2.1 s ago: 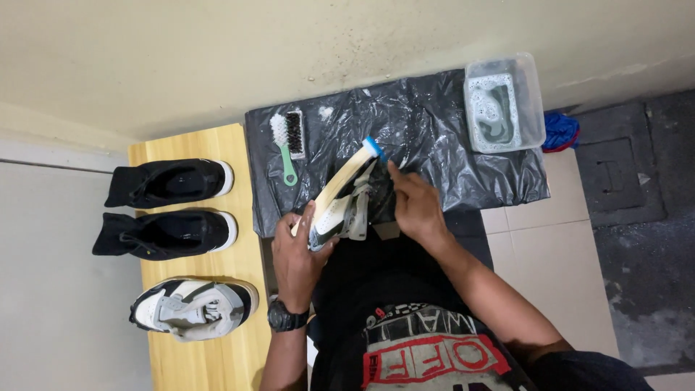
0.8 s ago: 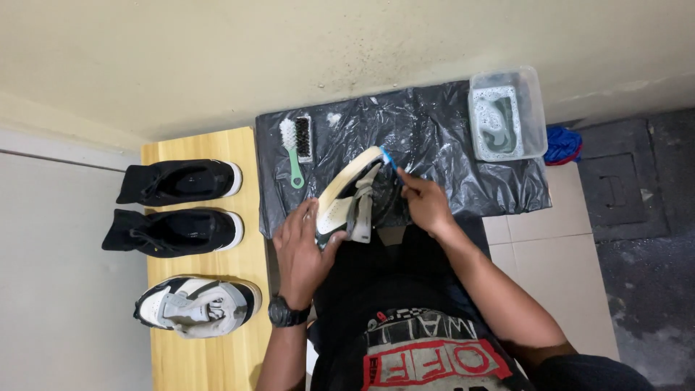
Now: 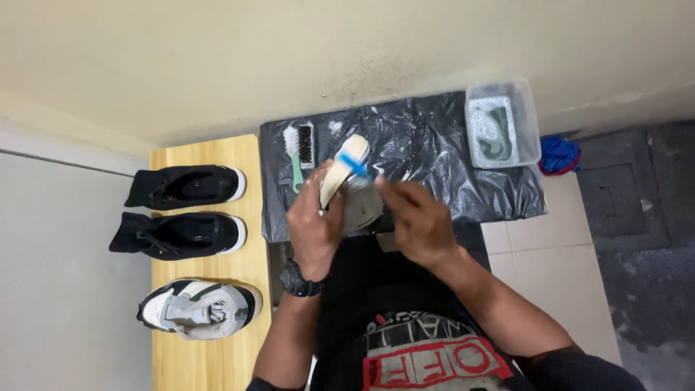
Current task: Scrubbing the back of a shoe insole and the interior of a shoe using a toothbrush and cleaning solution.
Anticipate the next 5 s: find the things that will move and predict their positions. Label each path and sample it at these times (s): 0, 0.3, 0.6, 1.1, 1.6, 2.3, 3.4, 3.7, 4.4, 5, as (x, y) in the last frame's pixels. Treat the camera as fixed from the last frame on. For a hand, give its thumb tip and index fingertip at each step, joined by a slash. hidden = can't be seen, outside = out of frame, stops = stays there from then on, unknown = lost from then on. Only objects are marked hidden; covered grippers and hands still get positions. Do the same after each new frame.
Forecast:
white, gray and black sneaker with cream sole: (349, 185) (344, 190) (340, 195) (341, 194) (343, 192) (342, 194) (340, 202) (343, 205) stops
blue toothbrush: (375, 179) (364, 191) (379, 168) (380, 169) (360, 195) (380, 168) (407, 174) (392, 178) (401, 176) (391, 182)
left hand: (340, 186)/(330, 170) (331, 199)/(322, 182) (324, 204)/(315, 183) (330, 195)/(317, 183) (331, 197)/(324, 187) (329, 199)/(321, 185) (323, 205)/(322, 192) (327, 205)/(331, 191) (327, 207)/(332, 191) (333, 208)/(339, 191)
right hand: (401, 204)/(380, 187) (397, 211)/(372, 196) (398, 196)/(383, 185) (398, 196)/(384, 180) (396, 216)/(373, 197) (397, 196)/(383, 174) (437, 187)/(410, 181) (430, 179)/(396, 181) (443, 163)/(406, 173) (439, 172)/(393, 178)

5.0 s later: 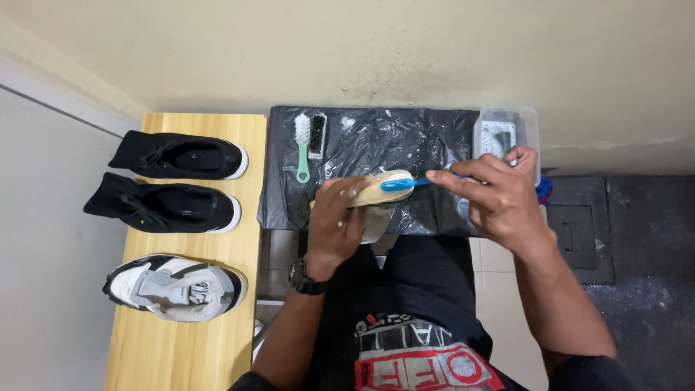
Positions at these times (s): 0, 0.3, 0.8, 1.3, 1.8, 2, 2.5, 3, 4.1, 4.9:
white, gray and black sneaker with cream sole: (374, 198) (371, 198) (374, 198) (369, 196) (358, 190) (358, 189) (355, 196) (352, 197) stops
blue toothbrush: (425, 181) (437, 178) (413, 185) (420, 178) (391, 190) (403, 178) (387, 182) (376, 206) (380, 183) (378, 196)
left hand: (360, 199)/(370, 182) (355, 199)/(366, 181) (355, 199)/(367, 185) (350, 194)/(358, 180) (338, 189)/(343, 173) (334, 190)/(334, 172) (356, 196)/(338, 179) (356, 196)/(334, 190) (348, 201)/(322, 189) (345, 193)/(330, 177)
right hand: (474, 178)/(429, 178) (488, 175)/(445, 174) (457, 181)/(418, 183) (465, 176)/(425, 173) (422, 194)/(400, 191) (416, 194)/(403, 183) (399, 210)/(391, 186) (404, 231)/(379, 211) (395, 210)/(385, 188) (407, 226)/(385, 202)

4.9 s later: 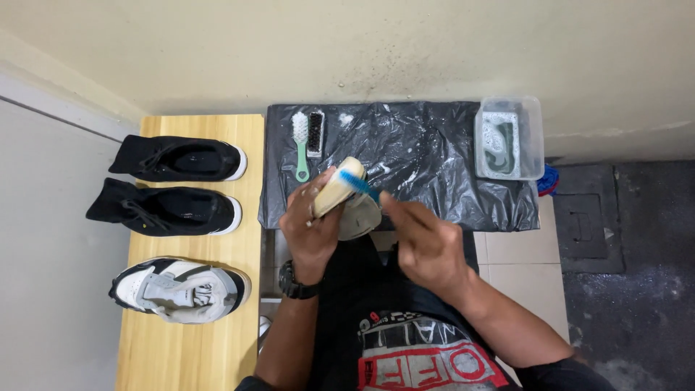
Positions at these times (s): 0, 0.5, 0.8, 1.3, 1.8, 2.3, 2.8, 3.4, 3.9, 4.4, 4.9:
blue toothbrush: (376, 194) (378, 176) (371, 196) (386, 184) (377, 184) (357, 215) (383, 189) (385, 174) (350, 224) (377, 179) (365, 209)
left hand: (343, 191)/(327, 176) (345, 194)/(326, 176) (352, 186)/(329, 172) (359, 185)/(339, 172) (351, 189)/(331, 174) (351, 187)/(328, 173) (347, 189)/(328, 175) stops
right hand: (406, 224)/(383, 201) (396, 205)/(385, 184) (400, 219)/(380, 199) (415, 212)/(390, 192) (393, 202)/(381, 183) (390, 238)/(365, 218) (410, 215)/(386, 195) (399, 205)/(388, 181) (388, 245)/(356, 221) (398, 204)/(383, 186) (388, 251)/(374, 231)

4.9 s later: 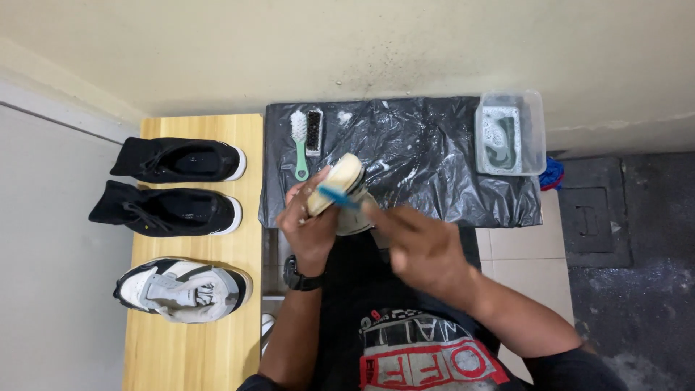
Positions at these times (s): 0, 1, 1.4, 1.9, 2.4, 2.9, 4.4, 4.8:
blue toothbrush: (359, 206) (375, 173) (343, 219) (382, 170) (380, 168) (341, 220) (348, 223) (384, 171)
right hand: (382, 249)/(368, 229) (395, 202)/(382, 180) (379, 240)/(352, 218) (399, 203)/(385, 177) (398, 199)/(386, 174) (380, 237)/(349, 219) (388, 247)/(355, 223) (402, 202)/(389, 176)

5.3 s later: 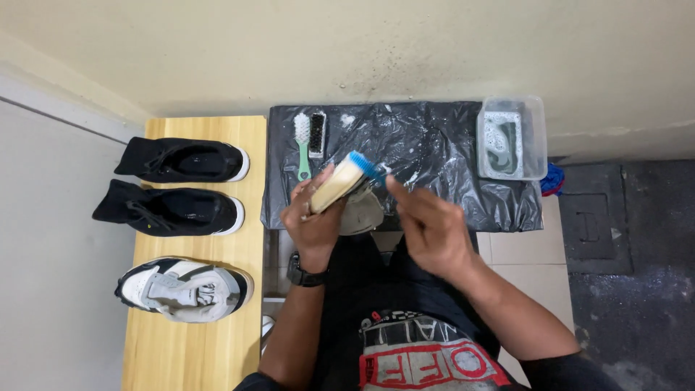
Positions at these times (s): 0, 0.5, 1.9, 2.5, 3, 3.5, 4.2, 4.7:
blue toothbrush: (383, 178) (362, 210) (368, 207) (383, 182) (351, 218) (392, 174) (369, 196) (368, 204)
right hand: (405, 207)/(388, 184) (403, 231)/(378, 221) (410, 232)/(384, 216) (403, 201)/(388, 182) (390, 237)/(359, 221) (412, 208)/(398, 185) (404, 220)/(377, 208) (401, 231)/(377, 210)

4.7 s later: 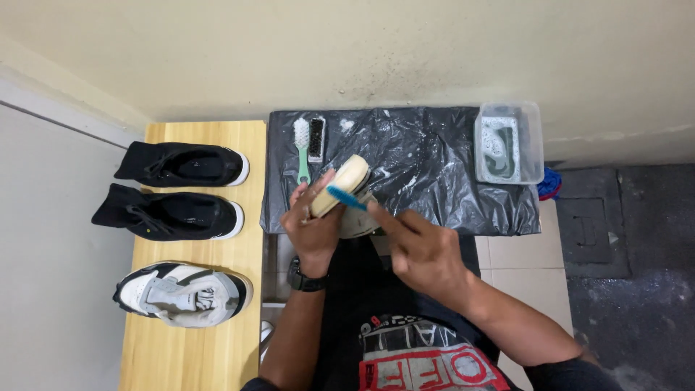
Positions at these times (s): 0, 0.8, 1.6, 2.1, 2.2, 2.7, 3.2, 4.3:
blue toothbrush: (366, 207) (381, 184) (384, 175) (383, 178) (370, 202) (372, 198) (376, 189) (387, 178)
right hand: (399, 234)/(376, 213) (402, 213)/(384, 198) (405, 207)/(390, 184) (400, 210)/(386, 193) (397, 215)/(378, 195) (403, 220)/(379, 205) (392, 206)/(377, 190) (406, 209)/(389, 185)

